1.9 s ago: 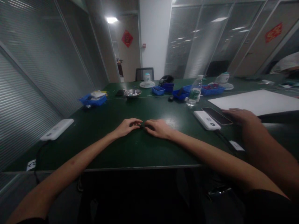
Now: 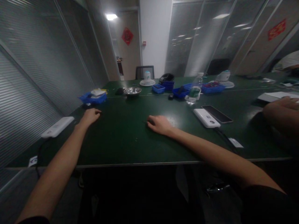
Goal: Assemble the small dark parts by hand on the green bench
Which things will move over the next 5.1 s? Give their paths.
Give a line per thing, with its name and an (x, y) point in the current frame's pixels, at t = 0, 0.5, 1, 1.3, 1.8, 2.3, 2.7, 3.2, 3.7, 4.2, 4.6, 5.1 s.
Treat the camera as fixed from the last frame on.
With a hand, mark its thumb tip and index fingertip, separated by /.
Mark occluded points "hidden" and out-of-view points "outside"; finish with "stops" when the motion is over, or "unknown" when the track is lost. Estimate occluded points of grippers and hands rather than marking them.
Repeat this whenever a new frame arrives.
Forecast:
small black plastic part: (100, 113) (100, 113) (100, 113) (100, 113) (102, 113) (138, 124) (139, 125) stops
left hand: (99, 115)/(102, 114) (100, 114)/(101, 113) (100, 115)/(99, 111) (100, 115)/(99, 111) (104, 116)/(103, 113) (137, 126)/(140, 121) (138, 126)/(141, 124) (138, 127)/(142, 125) (138, 128)/(142, 121) (137, 126)/(141, 121) (139, 127)/(142, 123) (139, 129)/(143, 123)
right hand: (148, 124)/(148, 122) (148, 124)/(148, 122) (148, 124)/(149, 122) (148, 124)/(148, 122) (148, 124)/(148, 122) (146, 127)/(145, 125) (146, 127)/(144, 125) (145, 128)/(143, 125) (147, 125)/(146, 122) (147, 127)/(145, 125) (146, 128)/(144, 125) (145, 129)/(142, 126)

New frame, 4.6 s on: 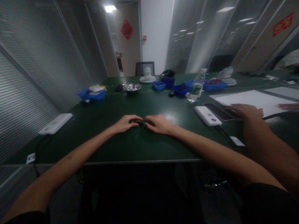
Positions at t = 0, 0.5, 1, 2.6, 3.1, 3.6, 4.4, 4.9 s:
small black plastic part: (140, 123) (140, 123) (141, 124) (105, 112) (94, 112) (94, 112) (94, 112) hidden
left hand: (139, 125)/(143, 120) (139, 126)/(143, 121) (139, 126)/(142, 117) (103, 114)/(104, 111) (89, 116)/(87, 115) (90, 109)/(89, 107) (95, 111)/(94, 109) (95, 111)/(92, 109)

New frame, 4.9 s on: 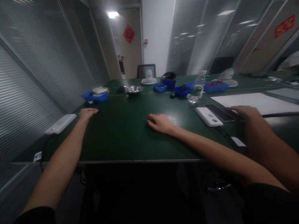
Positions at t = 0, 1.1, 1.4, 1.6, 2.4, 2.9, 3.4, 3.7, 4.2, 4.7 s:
small black plastic part: hidden (121, 112) (141, 121) (141, 121) (141, 122) (142, 122) (141, 123) (123, 113) (94, 111) hidden
left hand: (98, 111)/(95, 110) (121, 114)/(122, 114) (140, 123)/(142, 120) (139, 122)/(142, 118) (139, 123)/(142, 121) (139, 123)/(144, 115) (138, 124)/(143, 121) (121, 115)/(123, 112) (94, 114)/(95, 110) (95, 114)/(94, 112)

